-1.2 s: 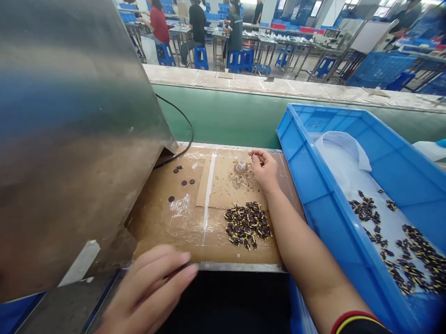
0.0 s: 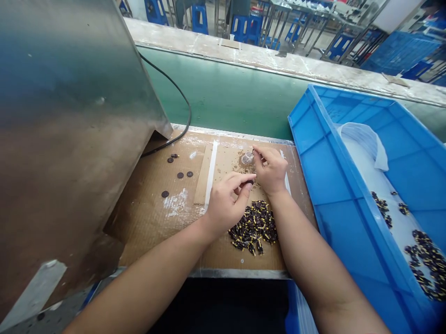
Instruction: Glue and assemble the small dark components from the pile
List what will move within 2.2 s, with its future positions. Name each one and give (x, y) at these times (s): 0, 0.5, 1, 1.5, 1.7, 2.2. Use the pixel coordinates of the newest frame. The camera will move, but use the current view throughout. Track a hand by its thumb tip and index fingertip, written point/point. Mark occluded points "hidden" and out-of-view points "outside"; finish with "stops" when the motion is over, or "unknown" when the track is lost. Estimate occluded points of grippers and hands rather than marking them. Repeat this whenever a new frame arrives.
small dark round disc: (250, 183) (243, 174) (239, 173) (238, 172) (233, 172) (238, 174)
small black and yellow component: (253, 151) (266, 150) (249, 175) (252, 176) (249, 179) (245, 178)
left hand: (249, 187)/(258, 178) (244, 178)/(244, 168) (243, 179)/(242, 172) (237, 174)/(237, 173) (232, 173)/(233, 173) (238, 176)/(235, 174)
right hand: (257, 153)/(251, 147) (269, 151)/(268, 149) (253, 175)/(255, 175) (257, 180)/(254, 174) (251, 186)/(250, 174) (248, 185)/(247, 174)

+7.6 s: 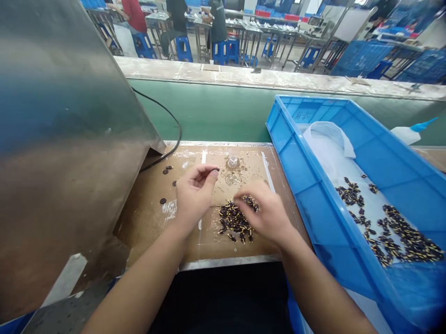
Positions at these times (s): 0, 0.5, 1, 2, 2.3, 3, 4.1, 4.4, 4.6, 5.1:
small black and yellow component: hidden (237, 153) (235, 155) (237, 155) (238, 154) (235, 155) (227, 172) stops
right hand: (238, 200)/(233, 199) (239, 152)/(238, 151) (237, 154)/(235, 153) (239, 154)/(236, 153) (241, 153)/(237, 152) (237, 154)/(235, 153) (230, 169)/(231, 171) (231, 169)/(233, 171) (232, 169)/(233, 171) (229, 174)/(229, 171)

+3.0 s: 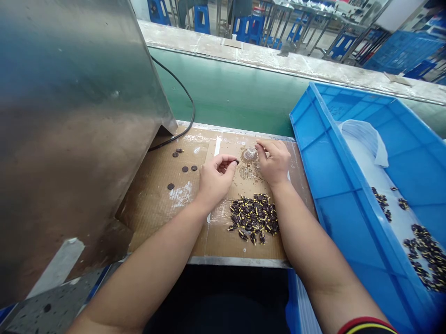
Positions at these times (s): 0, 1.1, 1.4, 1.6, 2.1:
small black and yellow component: (256, 146) (249, 165) stops
left hand: (236, 164)/(238, 161) (242, 164)/(239, 161) (245, 169)/(243, 164) (245, 167)/(239, 163) (237, 164)/(232, 162)
right hand: (259, 145)/(255, 144) (255, 162)/(253, 164) (256, 162)/(255, 164) (258, 162)/(255, 165) (255, 168)/(255, 164)

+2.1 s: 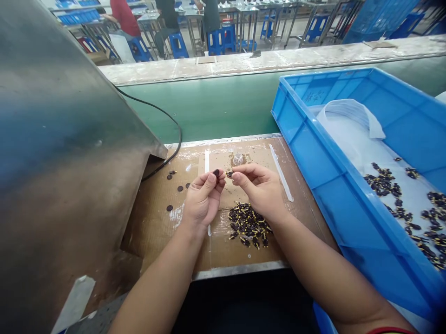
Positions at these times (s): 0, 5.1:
right hand: (233, 177)/(233, 172) (241, 172)/(237, 169)

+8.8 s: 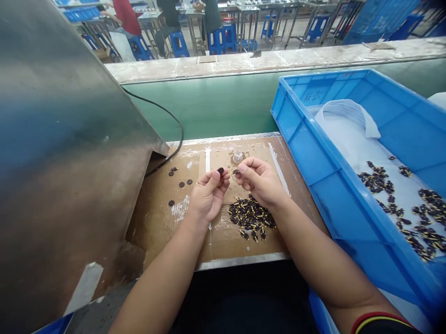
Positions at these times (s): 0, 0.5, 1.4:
small black and yellow component: (236, 172) (226, 172) (224, 173)
right hand: (239, 166)/(241, 170) (231, 177)/(227, 170) (229, 179)/(224, 171)

